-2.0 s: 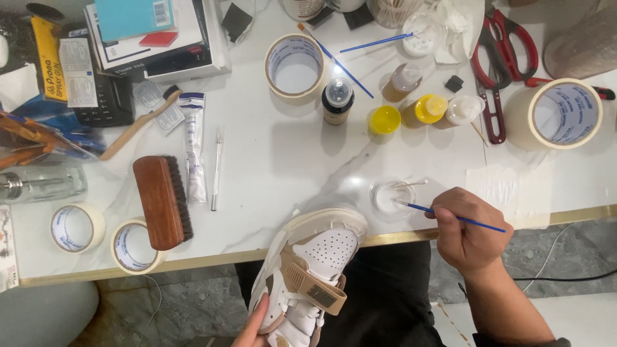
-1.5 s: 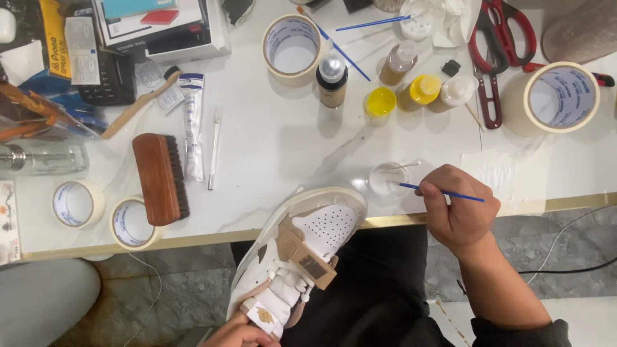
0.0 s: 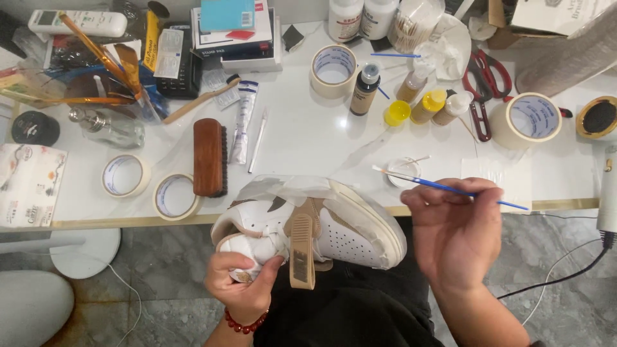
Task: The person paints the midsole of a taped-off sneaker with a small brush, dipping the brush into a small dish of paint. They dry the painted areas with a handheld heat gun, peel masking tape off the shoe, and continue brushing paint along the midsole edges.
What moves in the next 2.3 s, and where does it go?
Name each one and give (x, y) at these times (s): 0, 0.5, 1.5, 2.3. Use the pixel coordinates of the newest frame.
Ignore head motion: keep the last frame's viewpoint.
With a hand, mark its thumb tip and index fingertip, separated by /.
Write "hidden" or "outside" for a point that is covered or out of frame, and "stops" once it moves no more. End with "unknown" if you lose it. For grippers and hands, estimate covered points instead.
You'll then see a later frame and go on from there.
white and tan sneaker: (307, 227) (313, 218) (345, 253) (260, 192)
small blue paintbrush: (449, 189) (423, 175) (477, 218) (506, 236)
left hand: (278, 259)/(255, 263) (233, 253)/(220, 223) (269, 252)/(315, 215) (193, 218)/(219, 165)
right hand: (501, 195)/(466, 193) (471, 179)/(435, 173) (552, 235)/(491, 228) (591, 216)/(513, 224)

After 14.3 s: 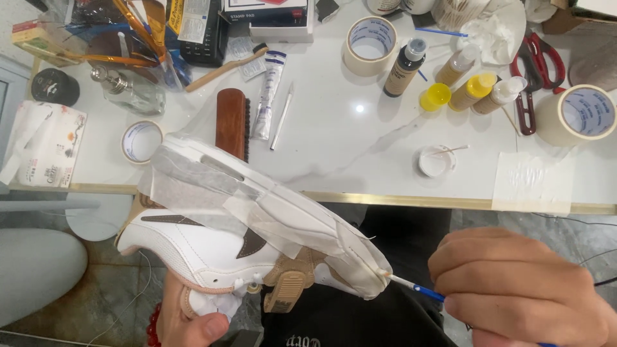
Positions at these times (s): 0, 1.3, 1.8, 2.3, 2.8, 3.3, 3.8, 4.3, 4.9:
white and tan sneaker: (253, 224) hidden hidden (260, 231) (257, 231) (257, 219) (254, 214) stops
small blue paintbrush: (468, 307) (502, 259) (485, 269) (471, 320) (469, 321) (482, 308) (475, 309) (484, 320) (514, 321)
right hand: (472, 328)/(447, 293) (449, 274)/(433, 258) (461, 286)/(430, 255) (448, 331)/(443, 300) (450, 333)/(444, 300) (489, 335)/(450, 293) (479, 337)/(448, 296) outside/(447, 295) (506, 331)/(473, 296)

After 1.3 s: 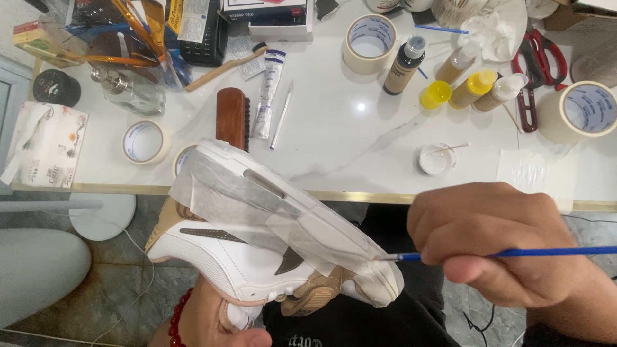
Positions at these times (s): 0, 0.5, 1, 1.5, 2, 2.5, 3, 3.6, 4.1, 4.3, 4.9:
white and tan sneaker: hidden hidden (262, 230) (259, 230) (259, 219) (256, 213) (253, 209) (251, 212) stops
small blue paintbrush: (501, 254) (484, 264) (471, 315) (469, 316) (482, 303) (475, 304) (484, 314) (514, 316) (506, 314) (484, 314) (501, 314)
right hand: (448, 269)/(433, 254) (460, 281)/(430, 251) (449, 327)/(444, 295) (451, 329)/(445, 295) (489, 329)/(451, 289) (479, 332)/(448, 291) (478, 342)/(448, 291) (507, 325)/(474, 292) (499, 341)/(457, 286) (476, 333)/(444, 288) (482, 320)/(457, 286)

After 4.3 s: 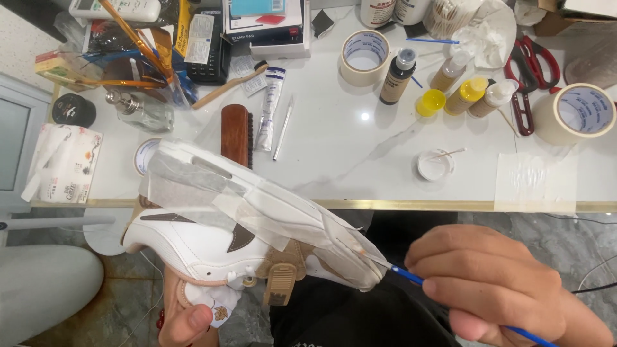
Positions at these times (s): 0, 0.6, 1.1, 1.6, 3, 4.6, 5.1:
white and tan sneaker: (251, 222) (255, 220) (267, 223) (262, 215) (270, 219) hidden hidden
small blue paintbrush: (463, 303) (482, 303) (497, 252) (508, 302) (483, 295) (459, 284) (485, 292)
left hand: (202, 303)/(203, 231) (216, 296)/(210, 227) (231, 303)/(233, 238) (206, 277)/(213, 213) (245, 309)/(248, 234) unknown
right hand: (453, 320)/(427, 280) (462, 309)/(443, 279) (437, 260)/(420, 235) (500, 319)/(458, 279) (448, 312)/(425, 260) (435, 298)/(400, 255) (495, 310)/(451, 278)

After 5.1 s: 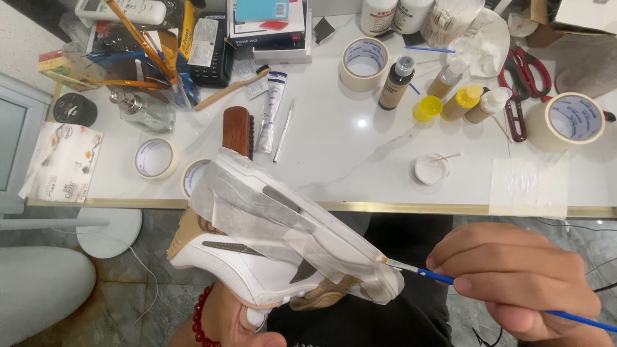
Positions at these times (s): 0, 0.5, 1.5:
small blue paintbrush: (492, 292) (504, 305) (497, 285)
right hand: (503, 308)/(458, 280) (502, 304)/(466, 286) (474, 283)/(452, 267)

